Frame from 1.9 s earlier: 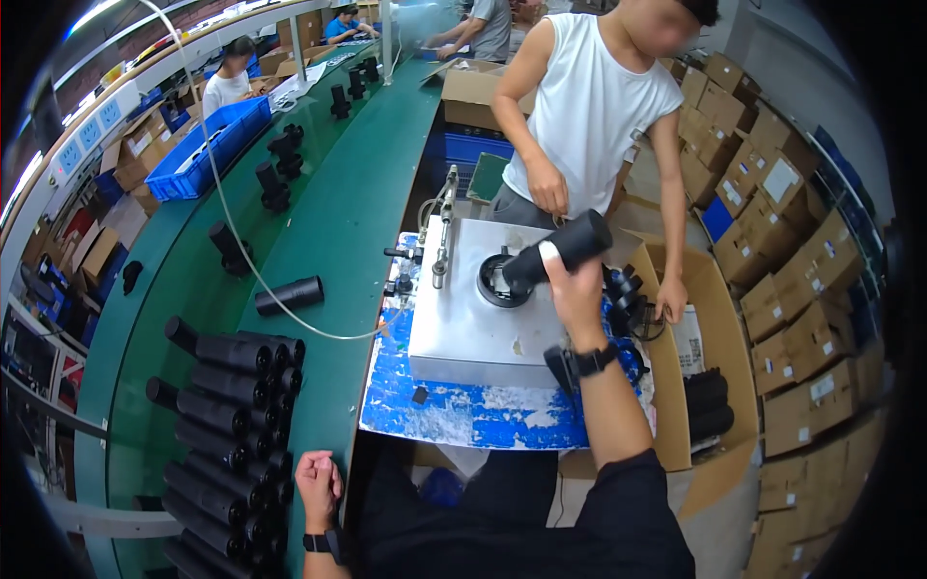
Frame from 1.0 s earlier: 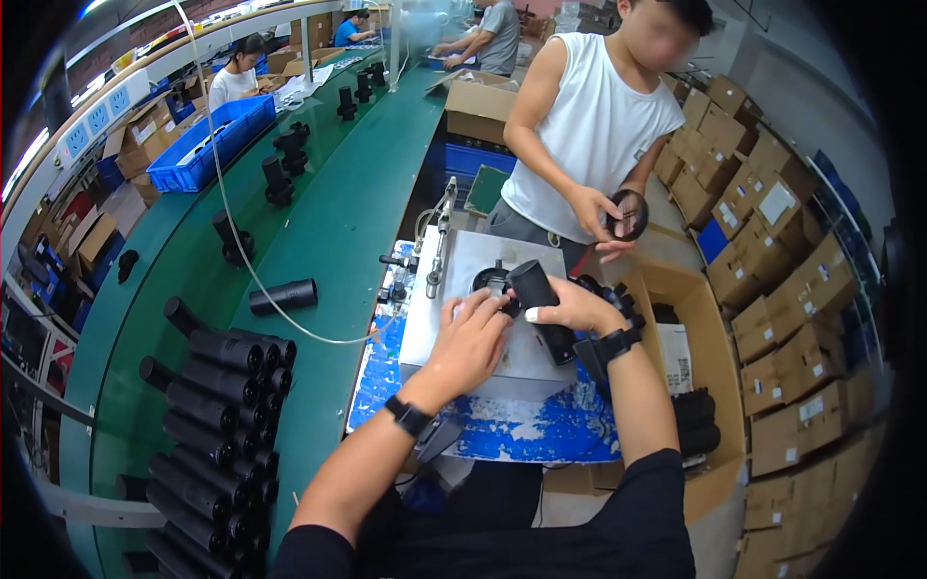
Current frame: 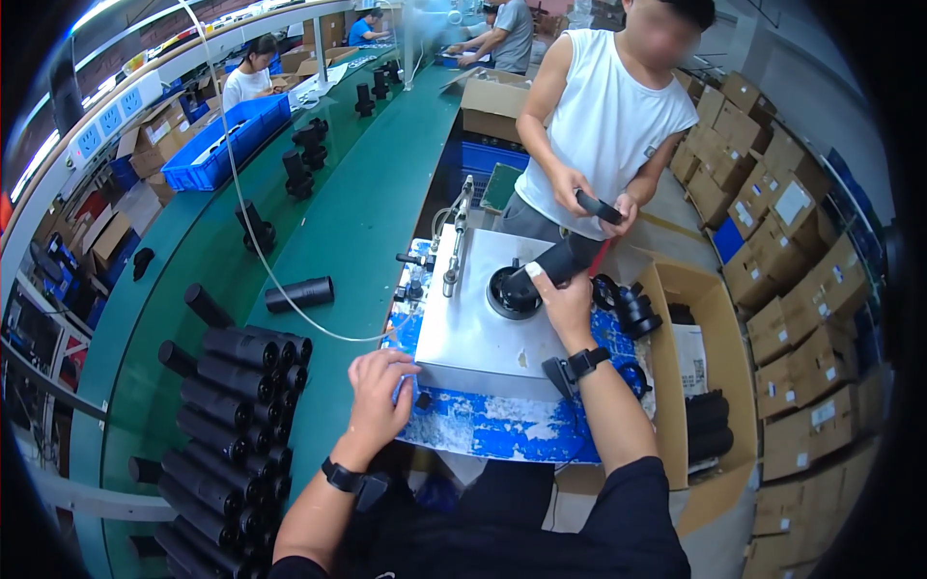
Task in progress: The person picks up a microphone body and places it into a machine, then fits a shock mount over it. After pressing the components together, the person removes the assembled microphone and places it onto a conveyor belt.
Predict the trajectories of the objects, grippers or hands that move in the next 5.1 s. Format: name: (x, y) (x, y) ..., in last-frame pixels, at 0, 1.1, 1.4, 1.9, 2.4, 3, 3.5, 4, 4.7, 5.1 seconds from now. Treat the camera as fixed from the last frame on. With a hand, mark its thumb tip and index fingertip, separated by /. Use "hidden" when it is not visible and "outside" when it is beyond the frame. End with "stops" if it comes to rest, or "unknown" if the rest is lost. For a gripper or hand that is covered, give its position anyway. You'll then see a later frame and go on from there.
black cylindrical microphone body: (550, 269) (522, 282) (521, 281) (374, 131) (268, 234) (264, 226) stops
black cylindrical microphone body: (207, 307) (207, 307) (207, 307) (192, 304) (220, 285) (221, 253) (299, 291) (259, 277) (297, 255) (297, 255)
black cylindrical microphone body: (178, 360) (178, 360) (178, 360) (183, 349) (185, 344) (197, 298) (290, 321) stops
black cylindrical microphone body: (146, 470) (146, 470) (146, 470) (146, 470) (146, 470) (146, 470) (146, 470) (176, 433) (382, 357) (484, 435)
black ring shock mount: (513, 292) (513, 292) (513, 292) (269, 195) (255, 257) (262, 244) (267, 236) stops
left hand: (412, 384)/(419, 374) (405, 260)/(402, 255) (398, 261)/(388, 246) (201, 300)/(195, 280) (208, 332)/(201, 309) (190, 293)/(190, 285) (273, 306)/(267, 301) (168, 414)/(155, 407) (334, 378)/(336, 345) (440, 463)/(455, 443)
right hand: (532, 271)/(556, 253) (510, 294)/(528, 266) (509, 291)/(526, 263) (299, 147)/(334, 68) (237, 246)/(242, 217) (213, 252)/(212, 221) (276, 271)/(276, 265) (235, 288)/(231, 266) (377, 340)/(375, 314) (483, 436)/(483, 412)

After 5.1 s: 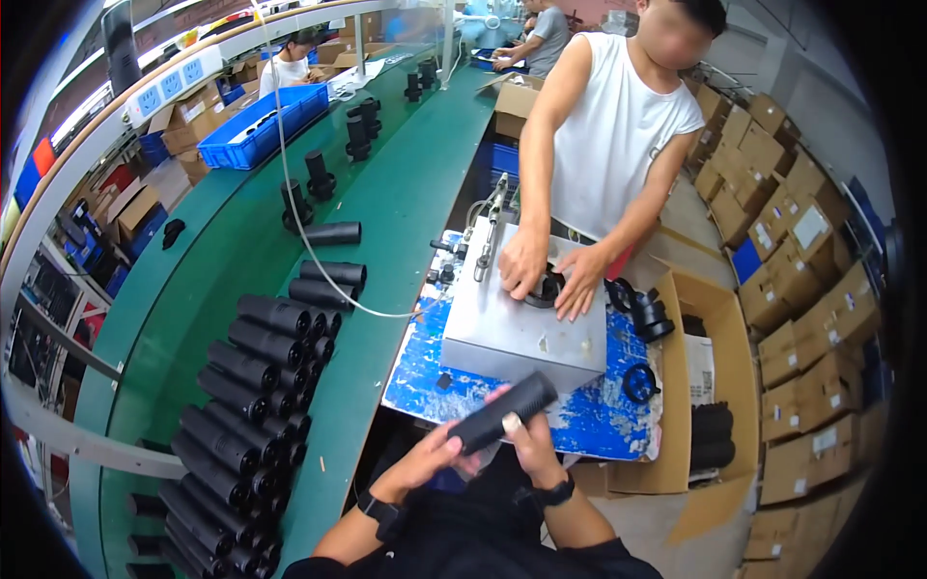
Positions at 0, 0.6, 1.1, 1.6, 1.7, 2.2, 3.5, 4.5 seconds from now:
black cylindrical microphone body: (501, 413) (581, 257) (547, 263) stops
left hand: (457, 437)/(472, 422) (359, 415)/(363, 412) (358, 416)/(362, 414) (373, 415)/(376, 413) (398, 398)/(402, 396) (435, 274)/(437, 271) (443, 259)/(441, 244) (442, 249)/(438, 241)
right hand: (501, 414)/(502, 392) (571, 263)/(582, 261) (537, 272)/(557, 258) (534, 287)/(550, 263) (532, 284)/(554, 258) (536, 289)/(545, 254) (541, 289)/(545, 254) (538, 278)/(553, 257)

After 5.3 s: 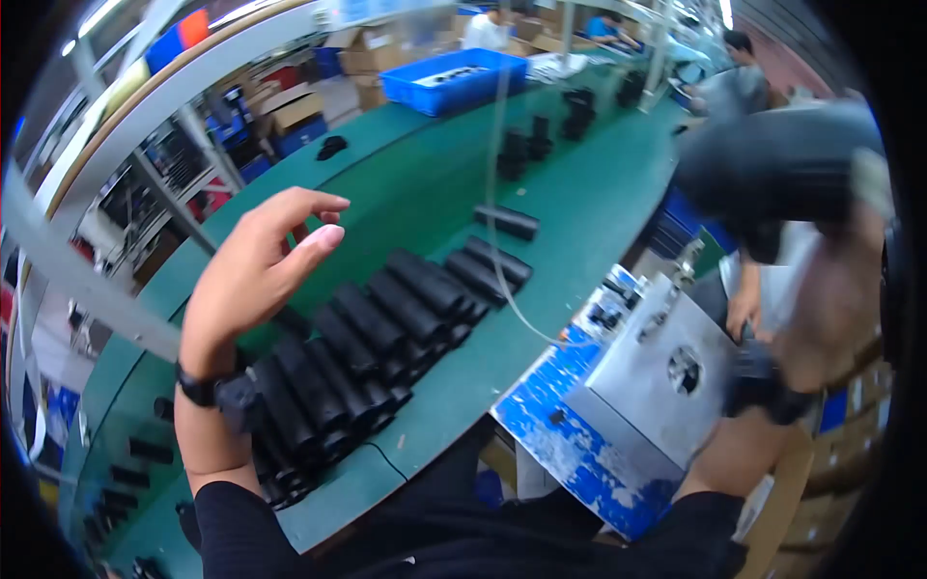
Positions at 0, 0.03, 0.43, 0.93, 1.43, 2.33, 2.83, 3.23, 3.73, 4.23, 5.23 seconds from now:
black cylindrical microphone body: (782, 166) (710, 141) (383, 217) (396, 202) stops
black cylindrical microphone body: (291, 323) (291, 323) (291, 326) (281, 271) (596, 387) (589, 481) (592, 482) (602, 484) (735, 362) (719, 351) (744, 333)
black ring shock mount: (720, 177) (628, 164) (380, 234) (400, 219) stops
left hand: (337, 240)/(342, 209) (307, 244)/(311, 218) (283, 305)/(276, 288) (283, 270)/(277, 237) (523, 423)/(538, 388) (463, 423)/(467, 423) (453, 420)/(457, 420) (453, 423)/(457, 423) (461, 422)/(465, 421) (672, 414)/(678, 396) (602, 419)/(624, 409)
right hand: (728, 186)/(752, 171) (670, 157)/(706, 130) (368, 218)/(382, 188) (346, 260)/(357, 202) (595, 406)/(587, 372) (608, 490)/(607, 475) (618, 488)/(609, 473) (628, 493)/(616, 475) (748, 363)/(758, 353) (707, 358)/(752, 310) (744, 327)/(767, 317)

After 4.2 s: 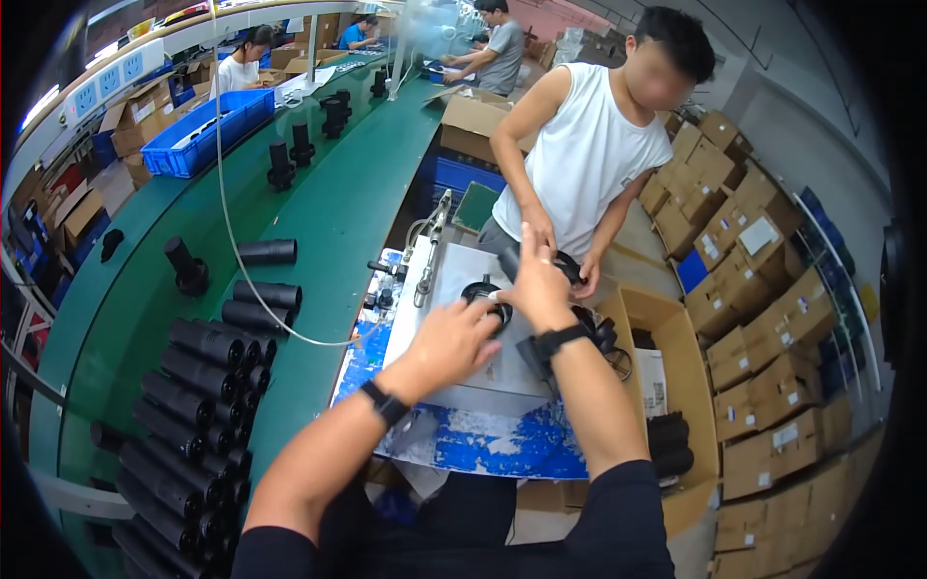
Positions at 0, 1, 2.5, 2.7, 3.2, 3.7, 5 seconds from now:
black cylindrical microphone body: (521, 275) (533, 246) (496, 286) (492, 285) (496, 284) (154, 245) (195, 265)
black cylindrical microphone body: (109, 437) (109, 437) (109, 437) (109, 437) (109, 437) (129, 391) (554, 443)
black ring shock mount: (485, 308) (484, 303) (484, 303) (484, 303) (484, 303) (145, 279) (204, 279)
left hand: (492, 350)/(489, 332) (417, 387)/(430, 368) (377, 286)/(380, 279) (386, 262)/(383, 257) (338, 257)/(339, 226) (128, 362)/(121, 342) (334, 371)/(326, 371)
right hand: (509, 286)/(535, 224) (524, 240)/(550, 221) (488, 294)/(508, 270) (483, 294)/(505, 271) (490, 286)/(510, 257) (149, 251)/(160, 198) (559, 443)/(550, 433)

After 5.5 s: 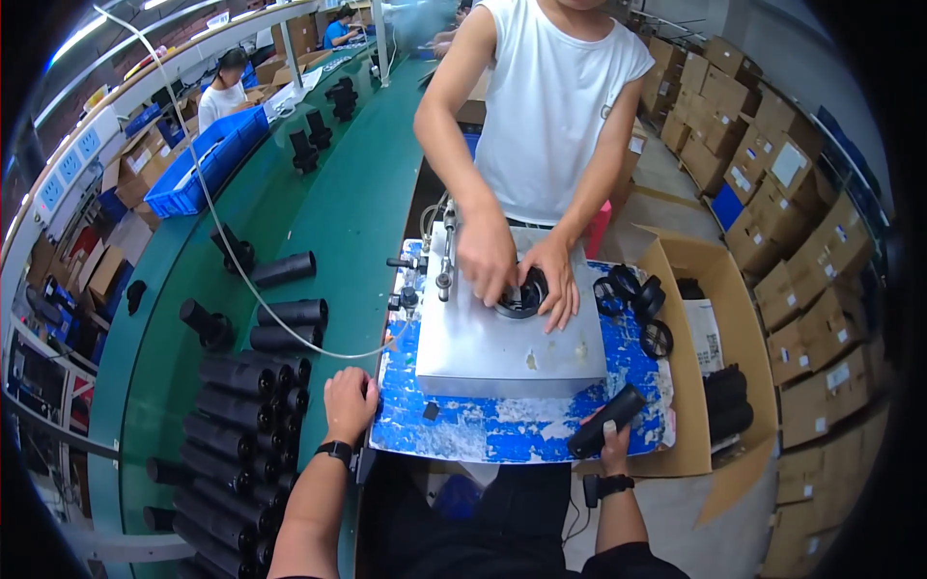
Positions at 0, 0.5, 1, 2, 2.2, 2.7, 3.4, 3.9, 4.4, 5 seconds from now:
black cylindrical microphone body: (605, 421) (605, 421) (613, 408) (533, 255) (537, 259) (526, 267) (532, 266) (530, 274) (786, 166) (540, 283)
left hand: (373, 383)/(366, 385) (373, 385)/(366, 387) (373, 385)/(366, 387) (374, 381)/(368, 382) (375, 381)/(369, 381) (375, 382)/(369, 383) (374, 380)/(367, 382) (531, 324)/(509, 278) (526, 313)/(493, 266) (526, 311)/(514, 294)
right hand: (608, 423)/(602, 411) (608, 423)/(601, 411) (627, 411)/(610, 393) (518, 261)/(542, 242) (518, 267)/(544, 247) (513, 264)/(543, 241) (520, 265)/(549, 246) (517, 278)/(531, 265) (719, 156)/(719, 140) (546, 307)/(532, 262)

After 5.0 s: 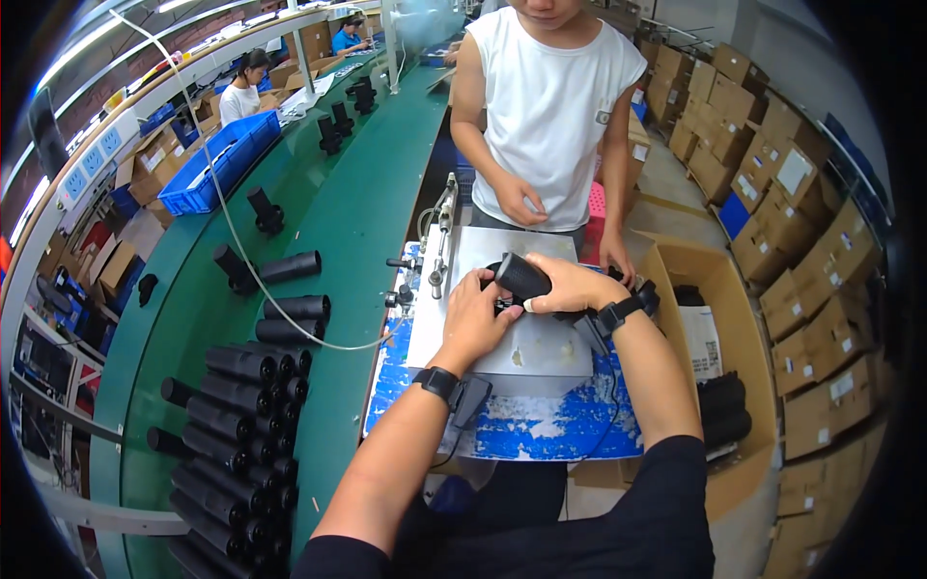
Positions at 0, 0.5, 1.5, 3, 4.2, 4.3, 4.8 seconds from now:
black cylindrical microphone body: (530, 282) (545, 290) (570, 298) (611, 302) hidden hidden hidden
left hand: (517, 310)/(505, 294) (517, 315)/(513, 307) (503, 320)/(508, 308) (479, 327)/(489, 305) (507, 324)/(492, 291) (510, 326)/(493, 294) (511, 329)/(494, 300)
right hand: (535, 306)/(524, 262) (547, 315)/(536, 267) (549, 312)/(528, 293) (543, 287)/(513, 274) (523, 275)/(538, 266) (521, 272)/(533, 265) (525, 260)/(528, 250)

